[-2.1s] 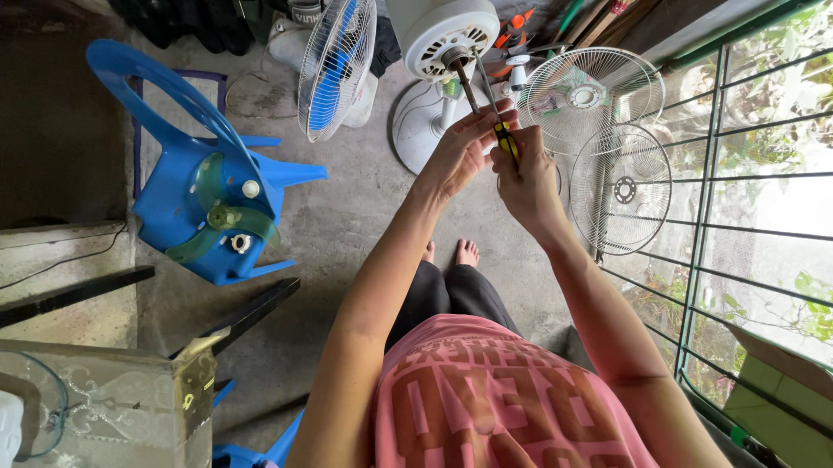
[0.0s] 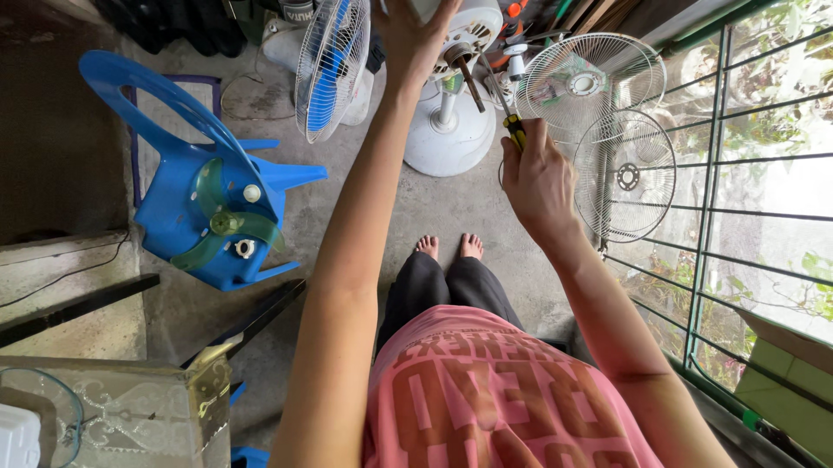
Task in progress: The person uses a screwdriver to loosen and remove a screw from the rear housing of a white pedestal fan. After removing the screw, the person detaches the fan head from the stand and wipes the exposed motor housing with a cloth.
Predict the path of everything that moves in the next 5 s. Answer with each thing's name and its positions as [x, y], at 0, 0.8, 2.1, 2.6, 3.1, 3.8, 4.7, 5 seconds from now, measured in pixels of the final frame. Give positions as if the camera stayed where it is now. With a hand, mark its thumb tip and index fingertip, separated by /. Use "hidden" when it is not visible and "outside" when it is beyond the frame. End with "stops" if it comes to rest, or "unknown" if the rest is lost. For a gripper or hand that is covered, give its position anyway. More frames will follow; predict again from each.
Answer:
yellow and black screwdriver: [510, 114] [520, 118] [524, 124] [532, 122] [524, 127] [522, 127] [531, 121] [524, 126]
left hand: outside [470, 17]/outside [465, 24]/outside [457, 25]/[463, 2] [455, 25]/[463, 1] [451, 24]/outside [463, 25]/[460, 2] [460, 25]/[461, 4]
right hand: [509, 140]/[527, 128] [525, 131]/[531, 139] [529, 136]/[537, 133] [532, 142]/[549, 130] [524, 148]/[543, 132] [526, 148]/[539, 138] [534, 137]/[547, 122] [522, 148]/[544, 136]

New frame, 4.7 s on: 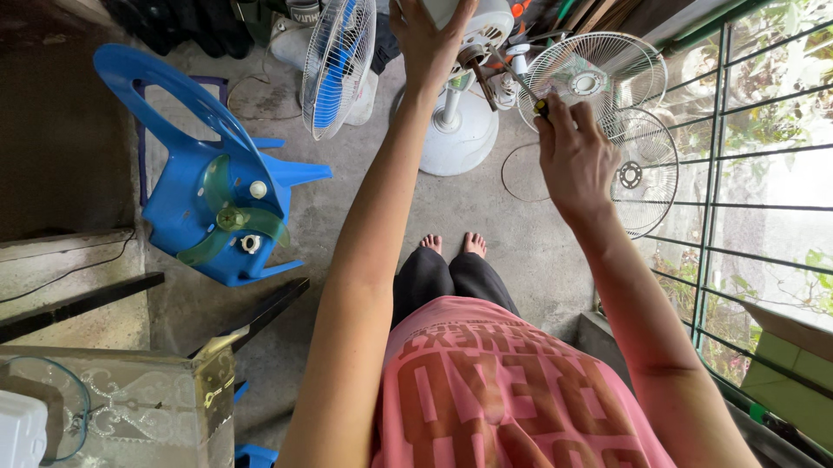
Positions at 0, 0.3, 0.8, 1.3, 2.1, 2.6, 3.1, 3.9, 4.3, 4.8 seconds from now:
yellow and black screwdriver: [538, 101] [530, 106] [533, 105] [535, 113] [535, 113] [534, 113] [533, 115] [528, 114] [523, 115] [533, 109]
right hand: [540, 117]/[553, 102] [528, 129]/[550, 116] [536, 120]/[548, 119] [536, 131]/[550, 119] [537, 134]/[550, 114] [536, 133]/[549, 114] [535, 135]/[547, 115] [528, 133]/[542, 115] [527, 122]/[530, 125] [532, 126]/[543, 123]

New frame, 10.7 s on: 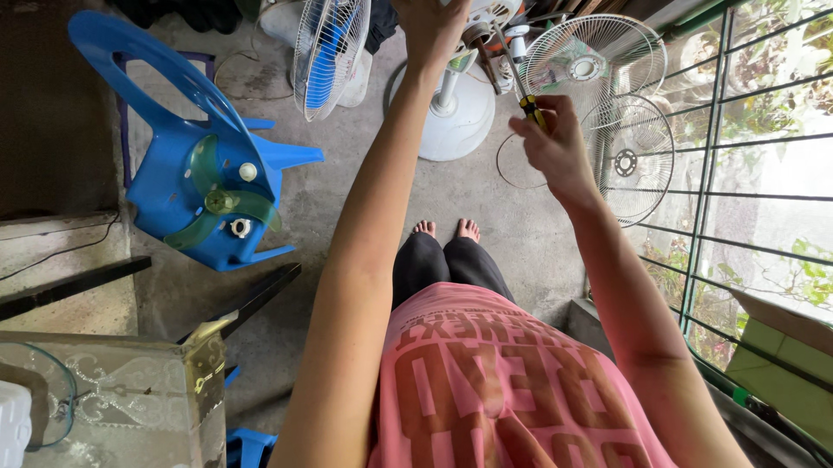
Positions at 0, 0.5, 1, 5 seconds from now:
right hand: [524, 112]/[533, 107] [522, 108]/[525, 109] [525, 114]/[541, 104] [515, 111]/[519, 123]

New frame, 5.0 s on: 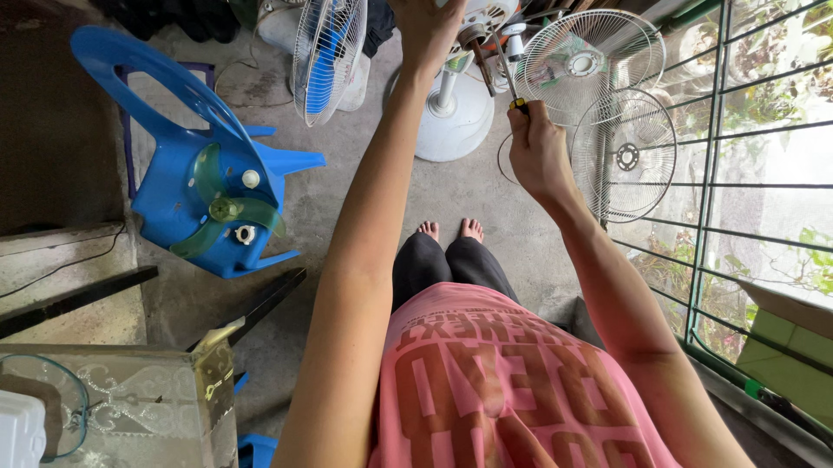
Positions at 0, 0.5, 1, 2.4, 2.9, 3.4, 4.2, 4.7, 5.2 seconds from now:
right hand: [515, 110]/[519, 121] [522, 109]/[514, 121] [510, 118]/[521, 123] [521, 120]/[520, 132] [532, 128]/[541, 96] [532, 120]/[535, 89] [525, 123]/[528, 92] [502, 127]/[516, 102] [495, 122]/[513, 102]

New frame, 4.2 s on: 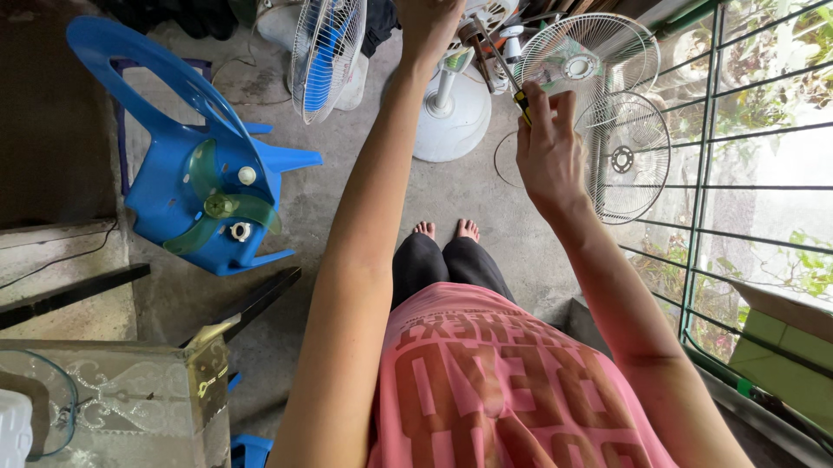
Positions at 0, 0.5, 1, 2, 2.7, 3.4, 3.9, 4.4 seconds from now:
yellow and black screwdriver: [518, 91] [503, 96] [501, 94] [500, 96] [501, 97] [509, 88] [515, 104] [510, 98]
right hand: [525, 117]/[529, 86] [503, 120]/[517, 96] [495, 116]/[514, 95] [498, 113]/[505, 96] [497, 114]/[505, 95] [506, 110]/[515, 92] [512, 124]/[520, 97] [506, 116]/[513, 88]

